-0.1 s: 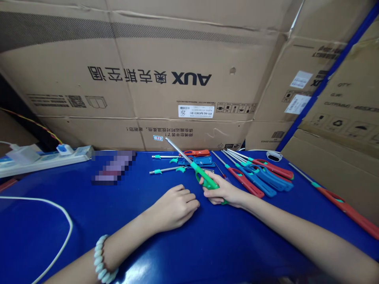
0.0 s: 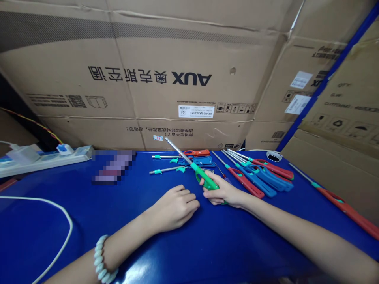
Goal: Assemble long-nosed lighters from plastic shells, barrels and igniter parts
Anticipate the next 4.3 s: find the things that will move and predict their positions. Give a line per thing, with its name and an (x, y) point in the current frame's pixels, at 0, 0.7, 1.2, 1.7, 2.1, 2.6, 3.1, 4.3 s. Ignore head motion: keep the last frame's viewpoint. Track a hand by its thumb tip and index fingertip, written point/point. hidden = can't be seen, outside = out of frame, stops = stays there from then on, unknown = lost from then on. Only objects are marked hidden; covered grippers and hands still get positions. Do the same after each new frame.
green long-nosed lighter: (203, 175) (202, 175) (204, 175) (201, 176) (194, 183) (193, 179) (194, 182) (191, 178)
left hand: (198, 207)/(195, 209) (198, 207)/(195, 210) (198, 207)/(195, 210) (195, 197)/(194, 199) (195, 188)/(195, 193) (195, 187)/(190, 195) (196, 186)/(190, 196) (190, 181)/(190, 187)
right hand: (203, 196)/(204, 185) (203, 197)/(203, 186) (203, 194)/(204, 184) (203, 197)/(201, 185) (201, 201)/(196, 192) (196, 194)/(198, 192) stops

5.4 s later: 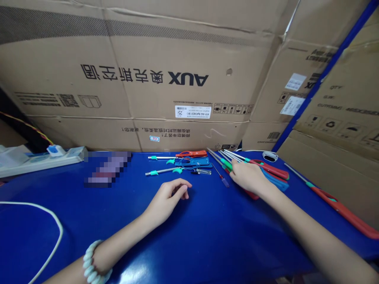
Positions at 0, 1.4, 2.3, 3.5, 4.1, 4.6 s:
green long-nosed lighter: (229, 171) (231, 183) (234, 183) (246, 199) stops
left hand: (188, 186)/(192, 189) (188, 188)/(192, 192) (189, 189)/(192, 192) (166, 172)/(169, 173) stops
right hand: (233, 171)/(234, 167) (226, 179)/(226, 169) (226, 178)/(230, 169) (213, 171)/(209, 170) (212, 170)/(206, 169) (214, 170)/(208, 173)

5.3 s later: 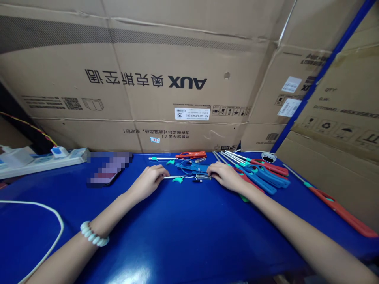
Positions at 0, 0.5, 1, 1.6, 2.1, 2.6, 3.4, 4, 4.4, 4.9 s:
blue plastic shell half: (192, 166) (192, 170) (191, 176) (189, 185) (189, 185) (190, 185) (191, 185) (191, 181) (193, 175) (193, 175)
blue plastic shell half: hidden hidden hidden (190, 192) (190, 193) (191, 192) (191, 192) (192, 190) (190, 185) (189, 183)
metal barrel with teal trigger and igniter wire: (169, 177) (169, 182) (167, 189) (164, 197) (163, 199) (139, 196) stops
clear fuel tank: (203, 177) (204, 181) (205, 188) (205, 197) stops
left hand: (163, 176)/(169, 179) (161, 182)/(168, 184) (158, 188)/(166, 191) (152, 197)/(162, 200) (151, 199)/(161, 201) (172, 190)/(173, 194) (181, 193)/(181, 197) (181, 190)/(179, 195) (177, 188)/(176, 193) (175, 184)/(173, 190)
right hand: (214, 174)/(209, 178) (214, 177)/(210, 181) (215, 184)/(212, 187) (216, 192)/(212, 195) (214, 191)/(210, 195) (204, 191)/(203, 191) (204, 192)/(201, 190) (205, 188)/(201, 185) (209, 182)/(205, 178) (208, 183)/(205, 177)

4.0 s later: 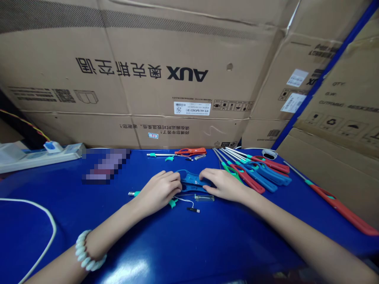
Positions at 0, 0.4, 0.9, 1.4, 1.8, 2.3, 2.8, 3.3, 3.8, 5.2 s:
blue plastic shell half: (191, 188) (189, 182) (188, 180) (195, 213) (190, 219) (189, 202) (187, 203) stops
metal barrel with teal trigger and igniter wire: (136, 193) (136, 193) (136, 193) (136, 193) (136, 193) (136, 193) (136, 193) (133, 194) (170, 186) (137, 194)
clear fuel tank: (204, 197) (204, 197) (204, 197) (204, 197) (204, 197) (200, 192) (200, 187) (202, 186) (203, 184) (204, 184)
left hand: (180, 187)/(178, 193) (176, 186)/(174, 191) (173, 182)/(172, 188) (172, 211)/(174, 218) (165, 224)/(170, 228) (169, 207)/(172, 212) (166, 208)/(171, 211) (179, 186)/(186, 186) (167, 181)/(171, 187) (185, 178)/(185, 182)
right hand: (204, 185)/(201, 183) (209, 179)/(205, 175) (208, 180)/(204, 174) (210, 173)/(207, 171) (209, 176)/(206, 176) (203, 195)/(203, 194) (206, 188)/(204, 188) (206, 187)/(206, 186) stops

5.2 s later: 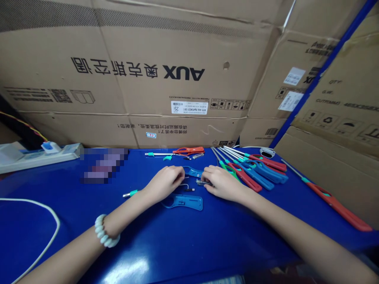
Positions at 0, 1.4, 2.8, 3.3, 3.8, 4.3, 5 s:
clear fuel tank: (202, 182) (213, 169) (216, 166) (216, 166) (201, 181) (196, 183) (195, 182)
left hand: (183, 177)/(183, 181) (200, 172)/(199, 176) (201, 172)/(199, 171) (197, 170)/(199, 173) (190, 181)/(185, 181) (189, 182)/(186, 183) (189, 183)/(186, 183)
right hand: (206, 184)/(205, 184) (217, 171)/(214, 170) (219, 167)/(216, 166) (218, 169)/(215, 168) (203, 184)/(200, 182) (197, 186)/(195, 185) (196, 186)/(193, 183)

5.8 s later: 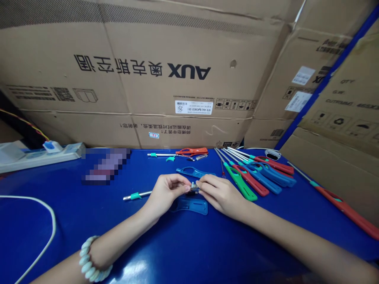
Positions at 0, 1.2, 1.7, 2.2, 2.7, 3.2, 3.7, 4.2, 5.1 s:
left hand: (197, 188)/(190, 188) (193, 183)/(192, 181) (193, 184)/(192, 184) (193, 186)/(190, 192) (193, 185)/(192, 195) (189, 183)/(184, 194) (191, 181)/(187, 194) stops

